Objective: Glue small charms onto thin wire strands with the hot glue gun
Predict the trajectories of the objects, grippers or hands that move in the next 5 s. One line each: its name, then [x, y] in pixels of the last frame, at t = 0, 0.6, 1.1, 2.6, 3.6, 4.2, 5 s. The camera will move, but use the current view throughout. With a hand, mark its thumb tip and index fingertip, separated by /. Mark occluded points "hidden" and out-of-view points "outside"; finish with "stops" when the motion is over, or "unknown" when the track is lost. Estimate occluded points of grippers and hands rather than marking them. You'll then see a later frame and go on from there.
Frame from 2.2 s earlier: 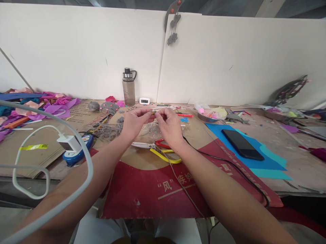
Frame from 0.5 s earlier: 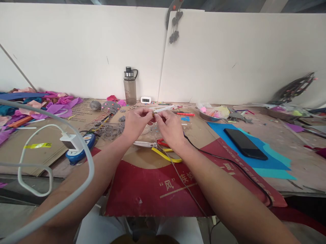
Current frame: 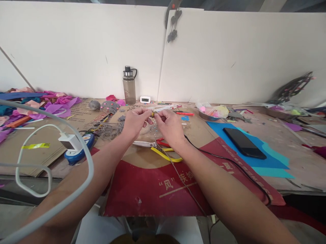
small yellow charm on a thin gray strand: [153, 115] [157, 116] [157, 118] [138, 107] [137, 101] [146, 105] [137, 100]
left hand: [153, 112]/[152, 114] [155, 111]/[156, 115] [157, 118]/[157, 117] [138, 106]/[139, 108] [138, 101]/[136, 103] [145, 104]/[144, 108] [137, 99]/[137, 102]
right hand: [157, 114]/[158, 121] [160, 113]/[159, 117] [160, 117]/[159, 120] [159, 119]/[157, 124] [174, 118]/[173, 122] [138, 141]/[137, 146] [171, 128]/[175, 132]

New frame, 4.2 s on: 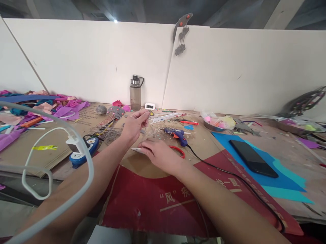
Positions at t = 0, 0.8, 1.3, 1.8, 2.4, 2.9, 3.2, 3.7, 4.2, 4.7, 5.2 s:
blue hot glue gun: [176, 134] [174, 133] [178, 116] [170, 116] [170, 116] [170, 117] [170, 117] [170, 117] [173, 116] [176, 131] [186, 137]
small yellow charm on a thin gray strand: [151, 113] [143, 108] [144, 108] [146, 110] [148, 111] [148, 111] [148, 112] [147, 111] [144, 110] [150, 113] [159, 124]
left hand: [150, 112]/[149, 116] [143, 107]/[143, 109] [144, 110]/[143, 111] [146, 110]/[145, 113] [149, 111]/[148, 115] [148, 111]/[147, 114] [150, 112]/[148, 115] [148, 111]/[146, 115] [145, 110]/[143, 113] [148, 113]/[148, 113] [159, 121]/[158, 120]
right hand: [141, 148]/[140, 153] [175, 136]/[179, 140] [177, 126]/[175, 124] [167, 126]/[168, 118] [168, 126]/[169, 114] [168, 127]/[169, 118] [168, 127]/[169, 117] [168, 127]/[168, 117] [170, 126]/[171, 121] [175, 131]/[184, 133] [159, 125]/[165, 122]

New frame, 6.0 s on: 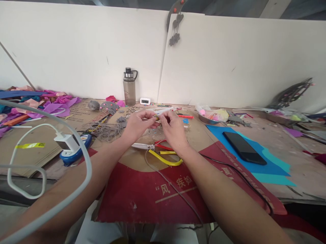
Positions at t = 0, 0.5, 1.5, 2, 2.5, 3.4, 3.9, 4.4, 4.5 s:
blue hot glue gun: [180, 130] [180, 130] [180, 130] [180, 130] [180, 130] [180, 130] [171, 127] [178, 116] [180, 114]
small yellow charm on a thin gray strand: [157, 118] [156, 119] [154, 118] [157, 121] [155, 121] [122, 103] [125, 103] [137, 110] [137, 110]
left hand: [160, 118]/[156, 117] [157, 120]/[155, 121] [156, 118]/[154, 119] [158, 119]/[157, 118] [154, 121]/[154, 124] [123, 101]/[122, 103] [126, 101]/[124, 104] [138, 108]/[136, 112] [138, 109]/[136, 113]
right hand: [162, 115]/[161, 121] [161, 116]/[161, 122] [158, 118]/[159, 121] [161, 120]/[161, 123] [157, 122]/[157, 124] [149, 148]/[149, 157] [174, 131]/[178, 135] unknown

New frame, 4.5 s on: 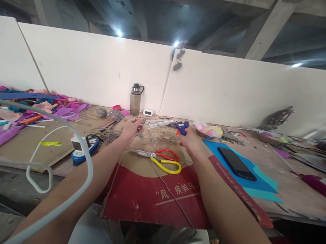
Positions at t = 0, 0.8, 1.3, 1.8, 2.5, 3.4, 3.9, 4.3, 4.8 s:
blue hot glue gun: [180, 127] [166, 124] [165, 125] [165, 126] [165, 125] [168, 124] [176, 136] [183, 142] [183, 142]
small yellow charm on a thin gray strand: [144, 121] [145, 122] [148, 122] [149, 122] [148, 123] [146, 121] [150, 121] [156, 128] [158, 128]
left hand: [145, 119]/[142, 122] [146, 121]/[143, 124] [149, 122]/[146, 124] [150, 122]/[146, 125] [150, 122]/[147, 125] [148, 121]/[145, 123] [150, 120]/[148, 124] [155, 129]/[156, 129] [157, 126]/[156, 127]
right hand: [177, 135]/[179, 133] [165, 131]/[163, 128] [163, 132]/[164, 126] [164, 133]/[163, 127] [164, 133]/[164, 124] [167, 130]/[165, 129] [178, 138]/[182, 142] [159, 136]/[162, 128] [162, 129]/[161, 130]

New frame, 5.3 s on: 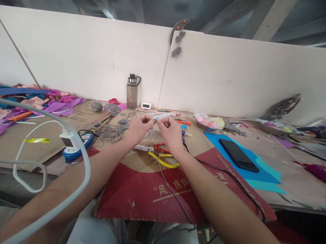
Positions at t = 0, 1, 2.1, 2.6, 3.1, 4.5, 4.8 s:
small yellow charm on a thin gray strand: [155, 121] [160, 124] [165, 123] [165, 123] [161, 125] [142, 119] [132, 111]
left hand: [154, 121]/[152, 124] [160, 127]/[160, 122] [145, 120]/[143, 125] [150, 119]/[147, 127] [156, 122]/[156, 126] [141, 116]/[141, 117] [132, 108]/[132, 109]
right hand: [158, 121]/[160, 123] [164, 123]/[163, 124] [168, 121]/[167, 124] [168, 121]/[167, 124] [164, 124]/[163, 126] [151, 134]/[147, 137] [147, 143]/[147, 150]

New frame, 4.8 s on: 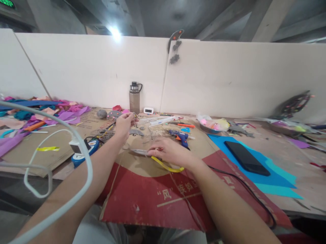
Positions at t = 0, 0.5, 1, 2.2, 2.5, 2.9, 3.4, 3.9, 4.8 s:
blue hot glue gun: [179, 136] [176, 126] [174, 115] [164, 121] [164, 121] [164, 121] [164, 121] [163, 121] [177, 130]
small yellow charm on a thin gray strand: [135, 117] [147, 120] [146, 117] [147, 119] stops
left hand: [135, 114]/[135, 115] [147, 117]/[146, 118] [146, 116]/[145, 116] [149, 117]/[147, 119] [147, 116]/[145, 119] [147, 116]/[145, 118] [149, 117]/[146, 119] [147, 116]/[145, 118] [147, 119]/[147, 119]

